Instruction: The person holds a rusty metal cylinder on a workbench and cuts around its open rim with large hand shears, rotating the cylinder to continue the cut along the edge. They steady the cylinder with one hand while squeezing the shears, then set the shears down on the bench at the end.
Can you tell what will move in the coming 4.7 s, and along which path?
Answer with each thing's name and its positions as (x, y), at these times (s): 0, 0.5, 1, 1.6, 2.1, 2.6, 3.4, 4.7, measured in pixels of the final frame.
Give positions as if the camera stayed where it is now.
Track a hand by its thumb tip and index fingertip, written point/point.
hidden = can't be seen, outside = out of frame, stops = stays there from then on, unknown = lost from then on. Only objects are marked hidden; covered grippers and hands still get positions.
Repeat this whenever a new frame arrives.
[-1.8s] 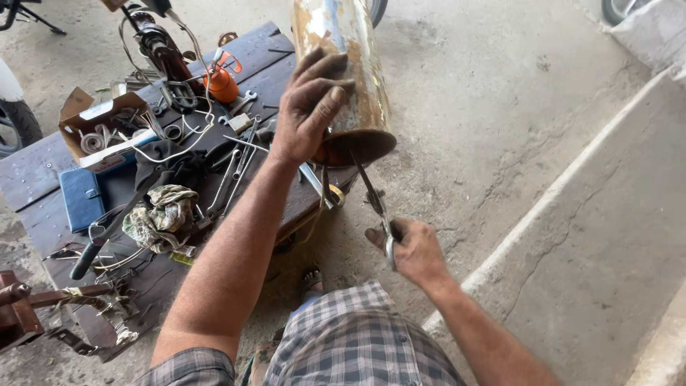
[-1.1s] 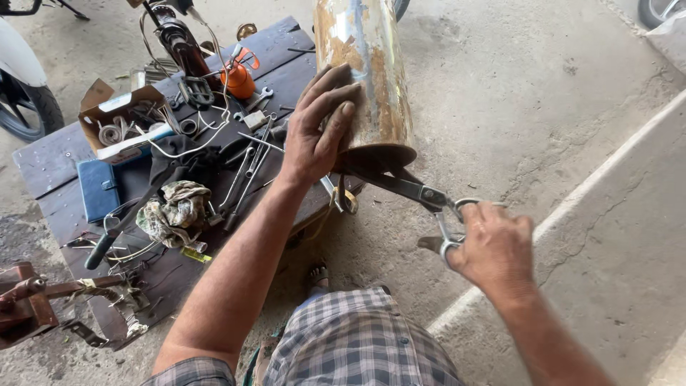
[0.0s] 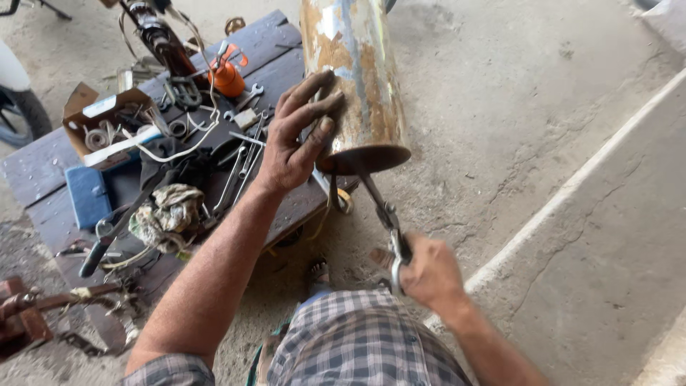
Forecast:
large metal shears: (387, 217) (402, 228) (410, 218) (411, 203) (432, 198) (429, 208) (398, 222) (442, 217)
tan cable with copper wire ends: (336, 197) (336, 197) (335, 211) (315, 196) (330, 202) (330, 202) (341, 229) (359, 236)
left hand: (331, 126)/(341, 100) (310, 151)/(300, 116) (322, 193)/(337, 204) (309, 199)/(321, 197) (325, 200)/(337, 206) (323, 203)/(335, 204) (339, 231)/(350, 243) (358, 233)/(367, 237)
right hand: (381, 254)/(402, 258) (397, 267)/(418, 271) (406, 259)/(432, 260) (407, 246)/(441, 241) (440, 248)/(485, 235) (430, 253)/(468, 241) (393, 253)/(407, 246) (453, 257)/(465, 269)

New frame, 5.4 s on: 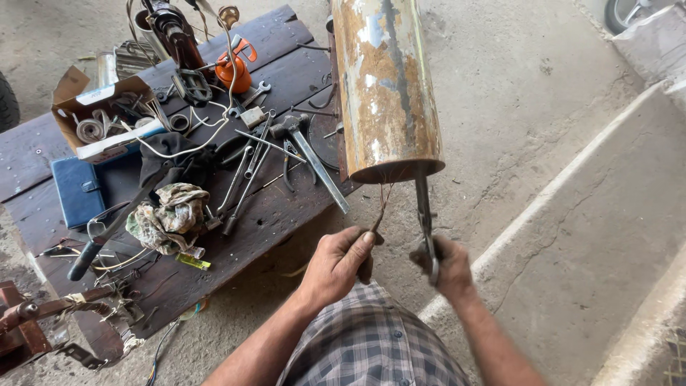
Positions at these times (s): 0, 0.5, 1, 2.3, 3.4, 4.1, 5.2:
large metal shears: (424, 218) (423, 251) (391, 204) (460, 320) (479, 273) (438, 246) (438, 251)
rusty metal cylinder: (387, 84) (387, 84) (387, 84) (387, 84) (387, 84) (387, 84) (418, 115)
tan cable with copper wire ends: (372, 238) (371, 233) (404, 271) (411, 253) (418, 211) stops
left hand: (370, 235)/(379, 246) (359, 238)/(368, 248) (355, 235)/(368, 254) (394, 245)/(395, 247) (352, 225)/(341, 212) (357, 192)/(347, 184) (452, 130)/(441, 122)
right hand: (419, 244)/(418, 254) (443, 296)/(439, 276) (420, 241)/(421, 213) (455, 338)/(463, 337) (476, 290)/(484, 290) (441, 271)/(451, 265) (439, 282)/(448, 287)

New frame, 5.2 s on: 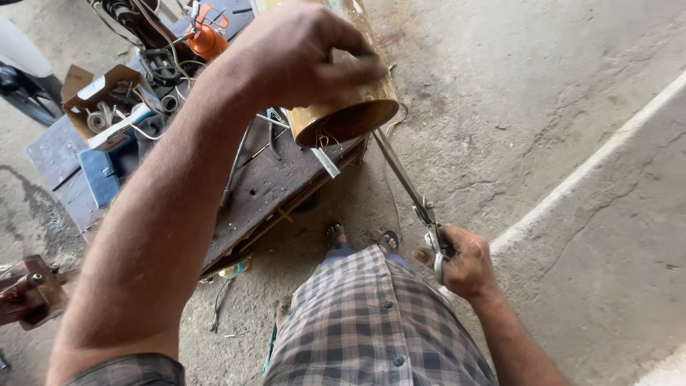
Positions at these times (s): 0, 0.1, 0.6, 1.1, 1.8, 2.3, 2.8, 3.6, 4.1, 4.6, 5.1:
large metal shears: (423, 212) (418, 207) (384, 190) (432, 226) (425, 196) (435, 198) (417, 172) (430, 132) (448, 135) (437, 153) (468, 205)
rusty metal cylinder: (334, 59) (331, 59) (350, 62) (332, 44) (335, 57) (307, 70) (319, 48) stops
left hand: (379, 71)/(373, 63) (367, 70)/(367, 54) (358, 52)/(344, 58) (345, 90)/(337, 76) (294, 77)/(304, 24) (272, 93)/(229, 58) (299, 132)/(286, 122) (345, 131)/(336, 138) (364, 185)/(359, 184) (355, 197)/(351, 193) (333, 104)/(323, 100)
right hand: (422, 246)/(436, 250) (417, 242)/(431, 246) (391, 224)/(391, 235) (422, 251)/(431, 256) (438, 232)/(448, 225) (458, 240)/(460, 229) (437, 207)/(442, 212) (442, 187)/(483, 155) (471, 193)/(513, 157) (444, 191)/(476, 182) (475, 231)/(497, 225)

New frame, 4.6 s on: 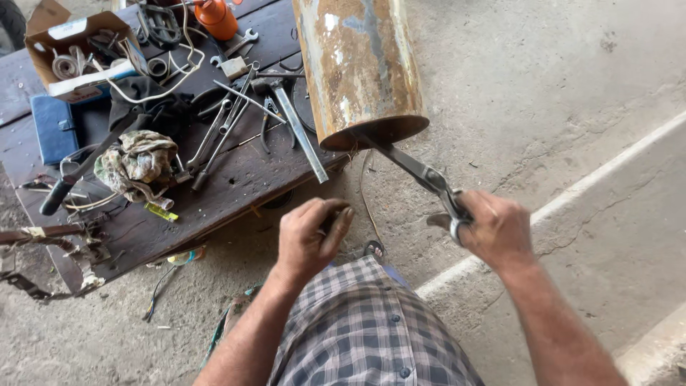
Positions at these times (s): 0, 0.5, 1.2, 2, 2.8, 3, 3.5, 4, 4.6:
large metal shears: (433, 180) (444, 233) (490, 237) (456, 232) (459, 214) (458, 225) (474, 224) (470, 222) (449, 224)
rusty metal cylinder: (360, 64) (360, 64) (360, 64) (360, 64) (360, 64) (360, 64) (360, 64) (360, 64) (356, 38)
left hand: (353, 209)/(348, 204) (342, 110)/(332, 103) (347, 171)/(354, 163) (358, 98)/(355, 88) (314, 106)/(306, 120) (323, 109)/(320, 113) (301, 98)/(292, 111) (320, 131)/(308, 128) (310, 71)/(298, 15)
right hand: (433, 218)/(463, 214) (447, 259)/(467, 257) (489, 261)/(497, 252) (471, 250)/(469, 237) (465, 246)/(469, 239) (463, 252)/(467, 245) (476, 249)/(475, 240) (477, 251)/(482, 246) (455, 257)/(463, 254)

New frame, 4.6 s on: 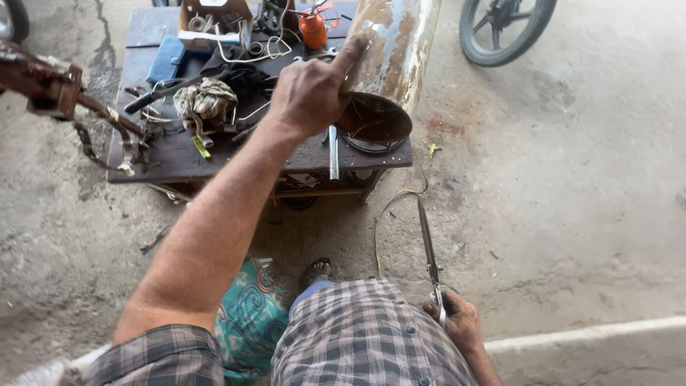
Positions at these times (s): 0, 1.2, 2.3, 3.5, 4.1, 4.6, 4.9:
large metal shears: (433, 271) (408, 214) (457, 200) (410, 205) (401, 194) (405, 196) (398, 199)
rusty metal cylinder: (388, 56) (389, 66) (397, 74) (386, 71) (387, 60) (386, 64) (388, 70)
left hand: (353, 76)/(358, 32) (344, 114)/(334, 57) (365, 133)/(347, 65) (342, 104)/(345, 49) (342, 96)/(351, 58) (409, 53)/(413, 11) (414, 62)/(430, 44)
right hand: (425, 304)/(435, 306) (387, 247)/(417, 263) (461, 233)/(490, 236) (396, 243)/(425, 252) (382, 225)/(415, 232) (388, 229)/(419, 239) (385, 225)/(412, 236)

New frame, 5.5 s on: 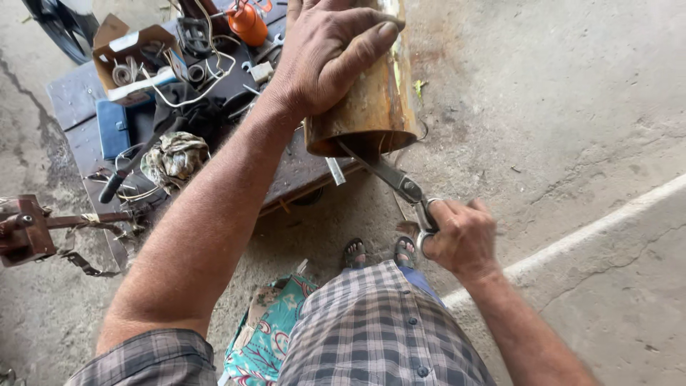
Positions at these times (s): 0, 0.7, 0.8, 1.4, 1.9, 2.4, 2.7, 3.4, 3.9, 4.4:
large metal shears: (408, 189) (414, 193) (415, 193) (421, 178) (421, 183) (410, 189) (409, 192) (424, 184) stops
left hand: (386, 35)/(391, 15) (373, 36)/(384, 25) (372, 39)/(383, 23) (370, 46)/(374, 25) (362, 62)/(370, 36) (368, 66)/(380, 29) (364, 67)/(374, 34) (355, 61)/(369, 30) (356, 60)/(372, 30) (359, 58)/(374, 29)
right hand: (400, 226)/(436, 233) (420, 226)/(438, 224) (413, 230)/(441, 224) (420, 225)/(461, 211) (424, 225)/(469, 221) (401, 233)/(442, 230) (410, 246)/(448, 242) (451, 211)/(463, 208) (426, 217)/(466, 213) (422, 228)/(462, 218)

